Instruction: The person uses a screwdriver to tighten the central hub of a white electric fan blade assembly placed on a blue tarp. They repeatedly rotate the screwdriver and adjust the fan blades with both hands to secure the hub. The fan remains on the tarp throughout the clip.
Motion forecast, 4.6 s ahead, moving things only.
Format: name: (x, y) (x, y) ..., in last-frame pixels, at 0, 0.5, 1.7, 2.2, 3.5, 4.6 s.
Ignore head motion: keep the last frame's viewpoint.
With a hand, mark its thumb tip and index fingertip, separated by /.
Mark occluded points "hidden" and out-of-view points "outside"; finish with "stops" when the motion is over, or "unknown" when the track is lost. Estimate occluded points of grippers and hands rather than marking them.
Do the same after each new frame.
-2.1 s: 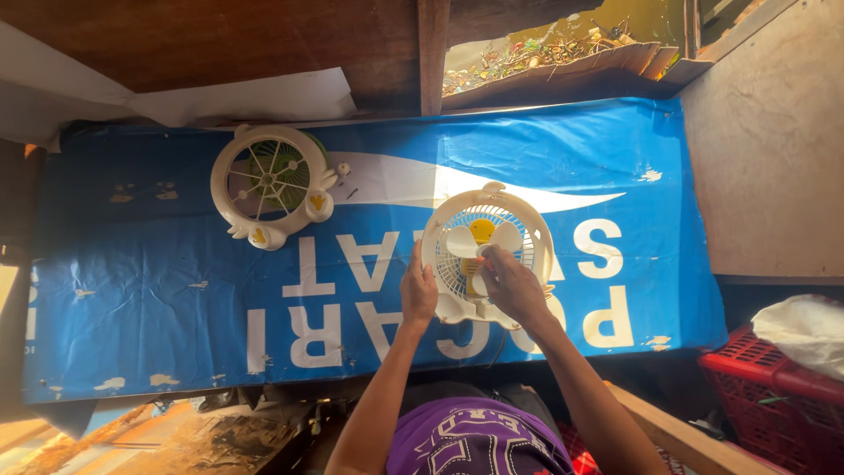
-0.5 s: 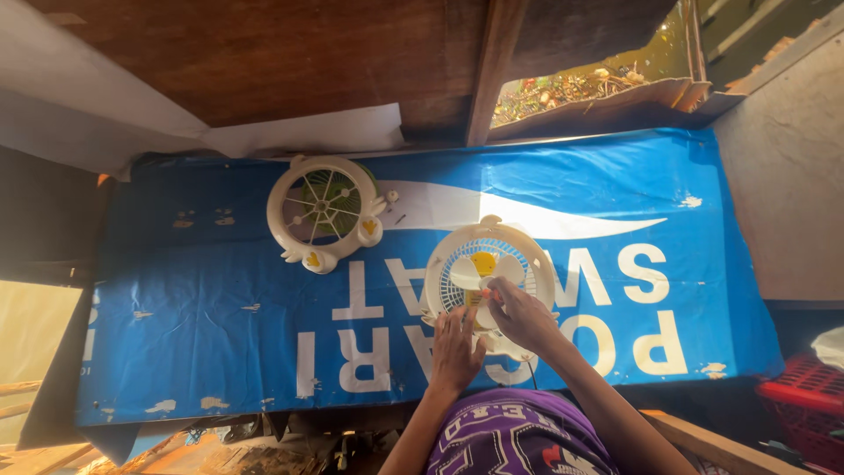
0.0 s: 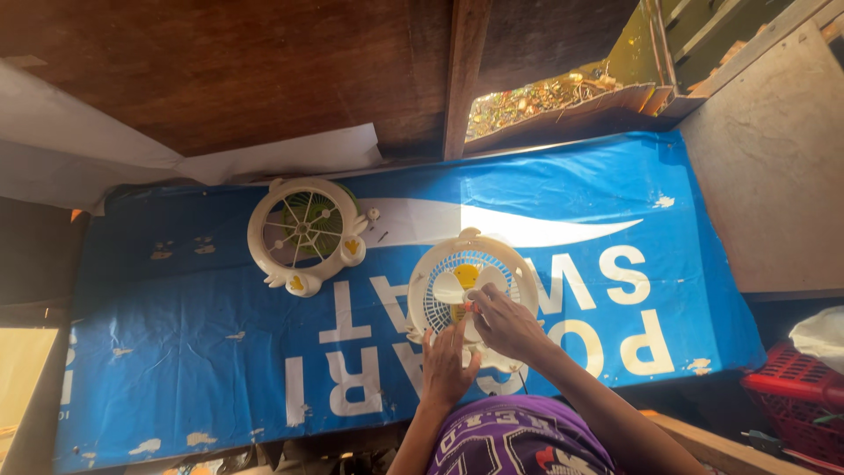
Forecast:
white three-blade fan propeller: (471, 296) (467, 298) (471, 297) (472, 296) (438, 302) (435, 306)
left hand: (476, 353)/(462, 315) (486, 358)/(465, 317) (480, 355)/(465, 313) (478, 356)/(464, 315) (456, 341)/(439, 311) (481, 349)/(457, 311)

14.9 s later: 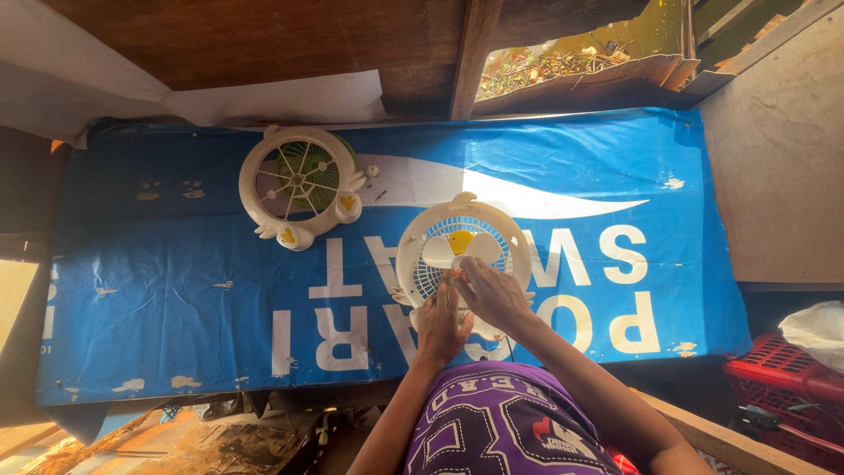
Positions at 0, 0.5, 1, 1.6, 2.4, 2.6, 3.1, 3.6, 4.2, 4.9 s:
left hand: (470, 318)/(453, 279) (470, 317)/(455, 279) (470, 318)/(455, 278) (470, 317)/(453, 277) (471, 317)/(454, 277) (472, 316)/(456, 277) (471, 315)/(454, 275) (466, 302)/(441, 271) (468, 290)/(438, 268) (463, 292)/(440, 269)

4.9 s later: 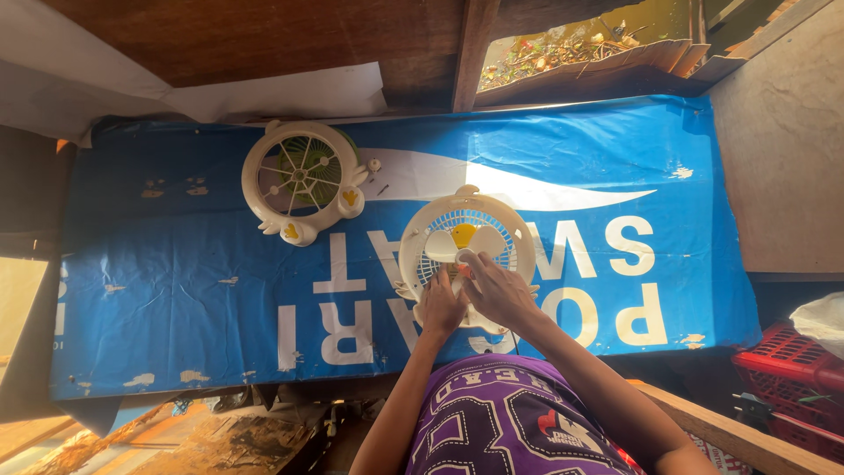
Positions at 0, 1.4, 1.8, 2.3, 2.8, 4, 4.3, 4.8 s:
orange-handled screwdriver: (462, 268) (459, 267) (461, 268) (461, 269) (459, 269) (357, 287) (364, 290) (380, 280)
white three-blade fan propeller: (464, 255) (466, 255) (466, 257) (465, 257) (463, 257) (477, 279) stops
left hand: (466, 286)/(443, 263) (467, 293)/(444, 264) (467, 294)/(446, 264) (467, 293)/(444, 264) (465, 294)/(443, 264) (340, 317)/(342, 313) (344, 312)/(340, 309) (399, 298)/(373, 276)
right hand: (463, 279)/(469, 265) (458, 274)/(466, 266) (458, 275)/(466, 265) (458, 276)/(462, 258) (458, 276)/(465, 267) (390, 214)/(381, 202) (387, 207)/(377, 197) (472, 248)/(453, 244)

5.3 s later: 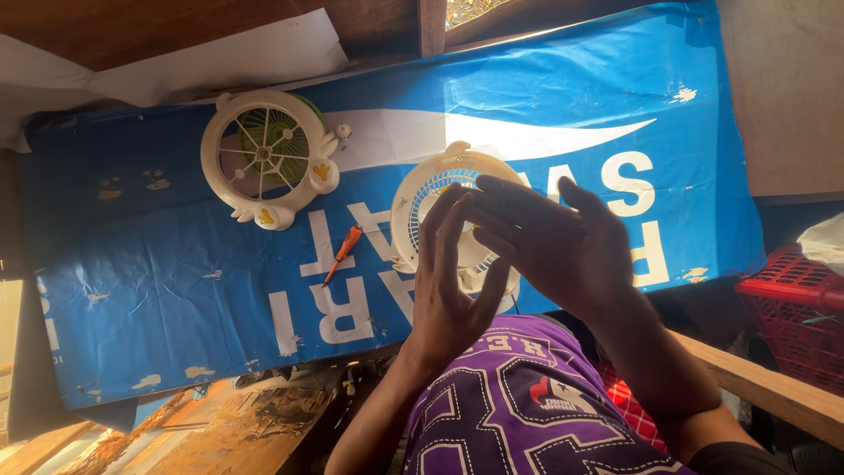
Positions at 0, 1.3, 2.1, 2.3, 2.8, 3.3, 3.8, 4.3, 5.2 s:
orange-handled screwdriver: (344, 251) (344, 251) (344, 251) (344, 251) (344, 251) (360, 247) (500, 223) (491, 217) (480, 220)
small dark screw: hidden (495, 226) (488, 217) (478, 211) hidden hidden hidden hidden hidden
left hand: (505, 258)/(467, 194) (473, 265)/(456, 223) (478, 268)/(463, 226) (477, 269)/(462, 226) (466, 264)/(454, 230) (358, 260)/(352, 249) (487, 250)/(478, 220) (461, 266)/(465, 236) (461, 266)/(468, 234)
right hand: (566, 178)/(485, 182) (496, 242)/(494, 234) (495, 243)/(491, 233) (484, 240)/(481, 229) (483, 238)/(481, 227) (508, 235)/(504, 225) (506, 234)/(505, 211) (492, 229)/(494, 207) (482, 231)/(482, 210)

